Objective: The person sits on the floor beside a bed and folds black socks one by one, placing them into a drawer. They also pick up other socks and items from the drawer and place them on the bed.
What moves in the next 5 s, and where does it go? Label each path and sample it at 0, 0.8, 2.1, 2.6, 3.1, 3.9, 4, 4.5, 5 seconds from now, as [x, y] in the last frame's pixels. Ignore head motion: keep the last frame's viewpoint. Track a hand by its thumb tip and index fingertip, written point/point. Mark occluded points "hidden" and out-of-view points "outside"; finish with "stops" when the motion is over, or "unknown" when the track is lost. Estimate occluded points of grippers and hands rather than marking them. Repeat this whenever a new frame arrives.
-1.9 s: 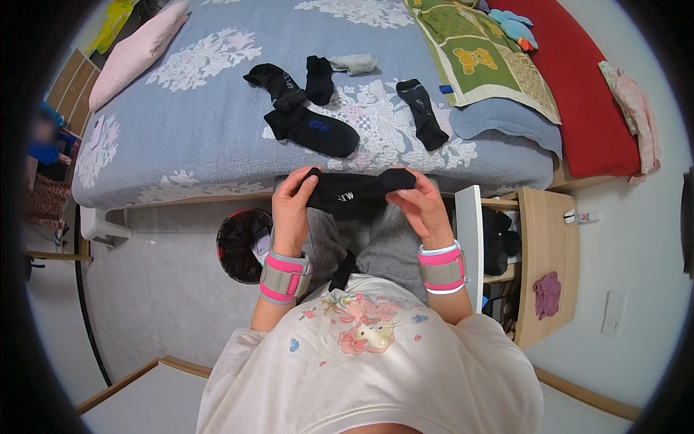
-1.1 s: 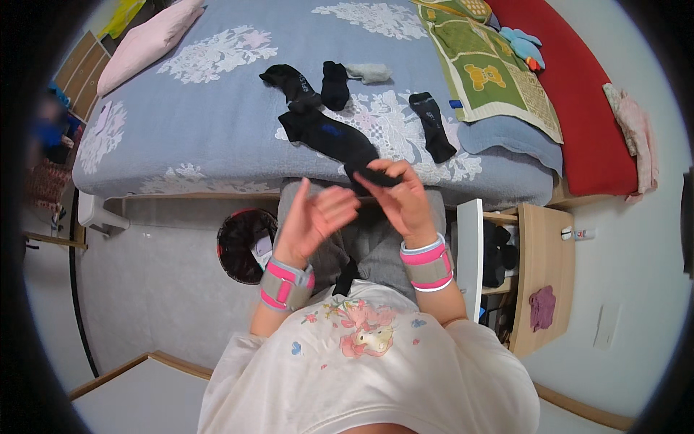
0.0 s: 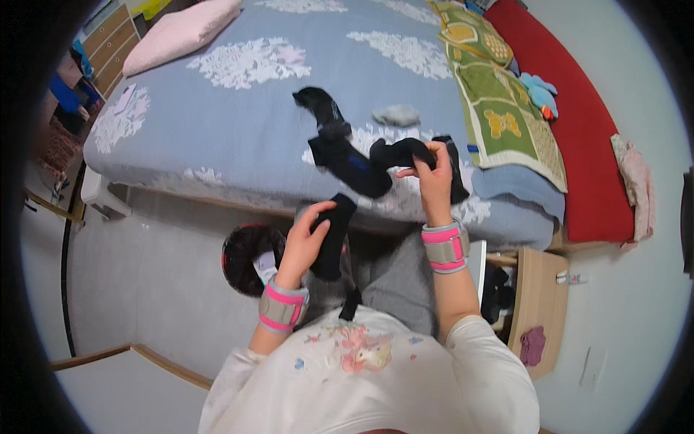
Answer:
black sock with white lettering: [333, 233] [377, 260] [390, 256] [402, 269] [402, 264] [417, 251] [417, 251] [415, 244] [424, 268]
black sock: [401, 153] [392, 243] [400, 240] [408, 264] [411, 263] [429, 253] [428, 252] [423, 249] [433, 273]
left hand: [329, 224]/[332, 207] [382, 240]/[380, 223] [392, 263]/[396, 239] [378, 262]/[377, 240] [377, 258]/[364, 257] [412, 279]/[413, 233] [416, 278]/[414, 229] [421, 266]/[416, 225] [433, 281]/[429, 261]
right hand: [414, 158]/[416, 146] [404, 272]/[392, 257] [402, 259]/[413, 259] [436, 262]/[435, 264] [443, 248]/[431, 242] [430, 251]/[450, 243] [426, 253]/[442, 249] [418, 268]/[425, 256] [438, 276]/[441, 264]

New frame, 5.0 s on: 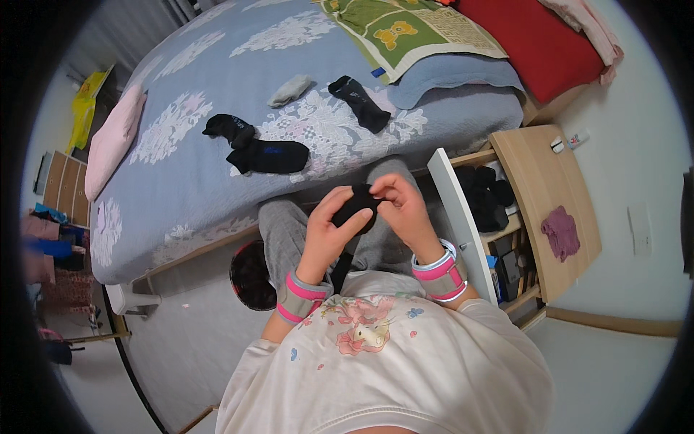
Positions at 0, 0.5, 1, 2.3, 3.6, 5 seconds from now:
black sock with white lettering: [357, 207] [420, 219] [499, 241] hidden hidden hidden
black sock: [357, 207] [420, 219] [499, 241] hidden hidden hidden
dark sock with light blue lettering: [230, 129] [230, 129] [230, 129] [230, 129] [267, 127] [312, 202]
dark sock with light blue lettering: [360, 104] [360, 104] [360, 104] [360, 104] [323, 110] [324, 208]
left hand: [369, 215]/[357, 198] [430, 207]/[426, 206] [444, 223]/[451, 201] [297, 189]/[302, 180] [236, 112]/[241, 105] [300, 201]/[323, 188]
right hand: [380, 207]/[374, 194] [427, 236]/[430, 199] [497, 244]/[505, 232] [415, 156]/[415, 150] [335, 112]/[319, 100] [351, 241]/[322, 232]

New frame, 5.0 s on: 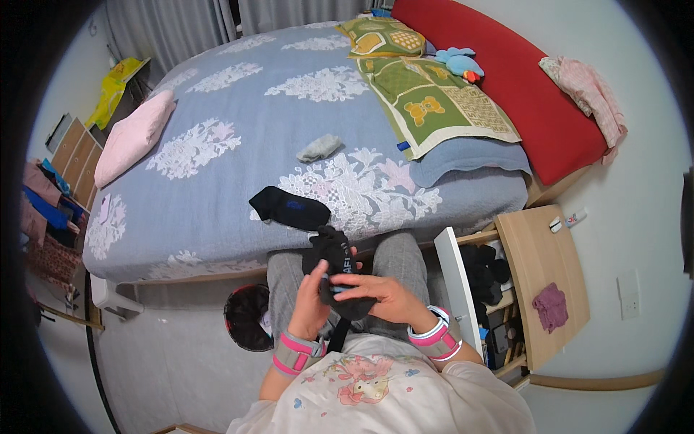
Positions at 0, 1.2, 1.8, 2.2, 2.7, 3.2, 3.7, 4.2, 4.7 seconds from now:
dark sock with light blue lettering: [332, 266] [333, 257] [345, 270] [343, 274] [360, 260] [363, 258] [367, 261] [370, 263] [345, 292]
dark sock with light blue lettering: [343, 273] [346, 264] [357, 271] [349, 278] [360, 261] [363, 259] [368, 261] [371, 263] [346, 292]
left hand: [320, 263]/[341, 253] [349, 281]/[341, 264] [343, 280]/[342, 265] [330, 264]/[331, 253] [363, 285]/[363, 274] [355, 285]/[362, 269] [356, 284]/[358, 278] [359, 284]/[360, 278] [331, 267]/[336, 262]
right hand: [362, 307]/[339, 296] [357, 285]/[359, 255] [365, 288]/[361, 256] [371, 294]/[371, 285] [363, 269]/[364, 248] [354, 281]/[358, 249] [368, 276]/[373, 254] [368, 271]/[374, 254] [351, 294]/[340, 270]

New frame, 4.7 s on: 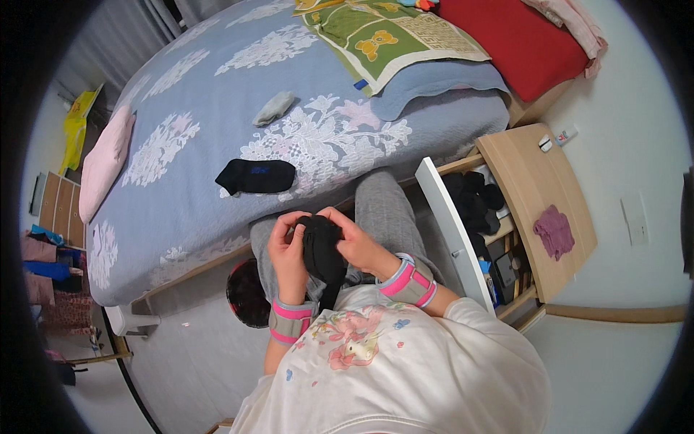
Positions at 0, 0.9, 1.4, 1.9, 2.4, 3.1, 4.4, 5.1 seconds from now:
dark sock with light blue lettering: [322, 246] [372, 225] [501, 216] hidden hidden hidden hidden hidden
dark sock with light blue lettering: [322, 246] [372, 225] [501, 216] hidden hidden hidden hidden hidden
left hand: [301, 223]/[305, 217] [369, 194]/[355, 213] [402, 208]/[401, 199] [311, 180]/[307, 171] [290, 154]/[282, 136] [283, 152]/[280, 141] stops
right hand: [329, 248]/[312, 225] [381, 244]/[375, 206] [495, 219]/[510, 215] [488, 190]/[488, 184] [336, 80]/[334, 75] [336, 77]/[339, 76] [326, 93]/[326, 82] [316, 101]/[310, 100]

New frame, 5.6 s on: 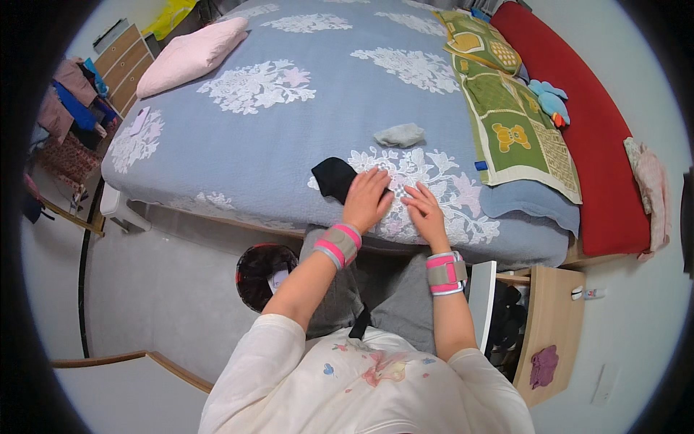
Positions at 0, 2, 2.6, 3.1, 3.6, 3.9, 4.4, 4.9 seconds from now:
black ankle sock with blue logo: [338, 180] [491, 187] [475, 171] stops
light grey sock: [399, 136] [439, 132] [452, 145] stops
white-fronted top drawer: [492, 317] [492, 317] [479, 343] [494, 343] [505, 340] stops
left hand: [389, 194]/[389, 178] [450, 151]/[440, 136] [449, 211]/[454, 189] [445, 209]/[451, 188] [440, 208]/[448, 188] unknown
right hand: [412, 205]/[408, 196] [510, 208]/[505, 188] [443, 393]/[459, 383] [452, 390]/[480, 382] [473, 382]/[497, 375] [467, 357]/[482, 353] [484, 331]/[478, 329] [472, 330]/[466, 332]

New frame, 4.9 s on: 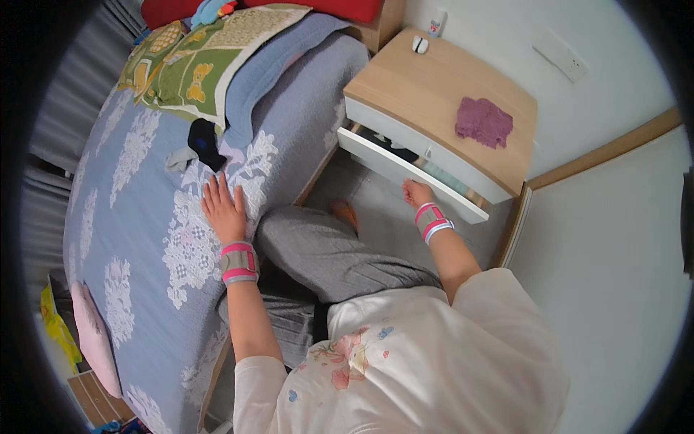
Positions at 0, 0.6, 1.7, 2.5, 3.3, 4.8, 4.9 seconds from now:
white-fronted second drawer: [411, 173] [388, 209] stops
bunch of black and beige socks: hidden [373, 176] [367, 189] [381, 197] [147, 220] [159, 237] [159, 237]
bunch of blue and yellow garments: hidden [413, 182] [413, 182] [404, 195] [170, 175] [171, 200] [171, 200]
left hand: [238, 188]/[222, 174] [237, 189]/[221, 174] [383, 216]/[383, 200] [386, 206]/[383, 187] [158, 227]/[145, 223] [378, 191]/[364, 179] [380, 191]/[365, 179]
right hand: [404, 179]/[403, 187] [410, 237]/[409, 224] [428, 230]/[423, 228] [404, 200]/[405, 186] [164, 169]/[162, 151] [451, 217]/[459, 190] [449, 217]/[457, 189]

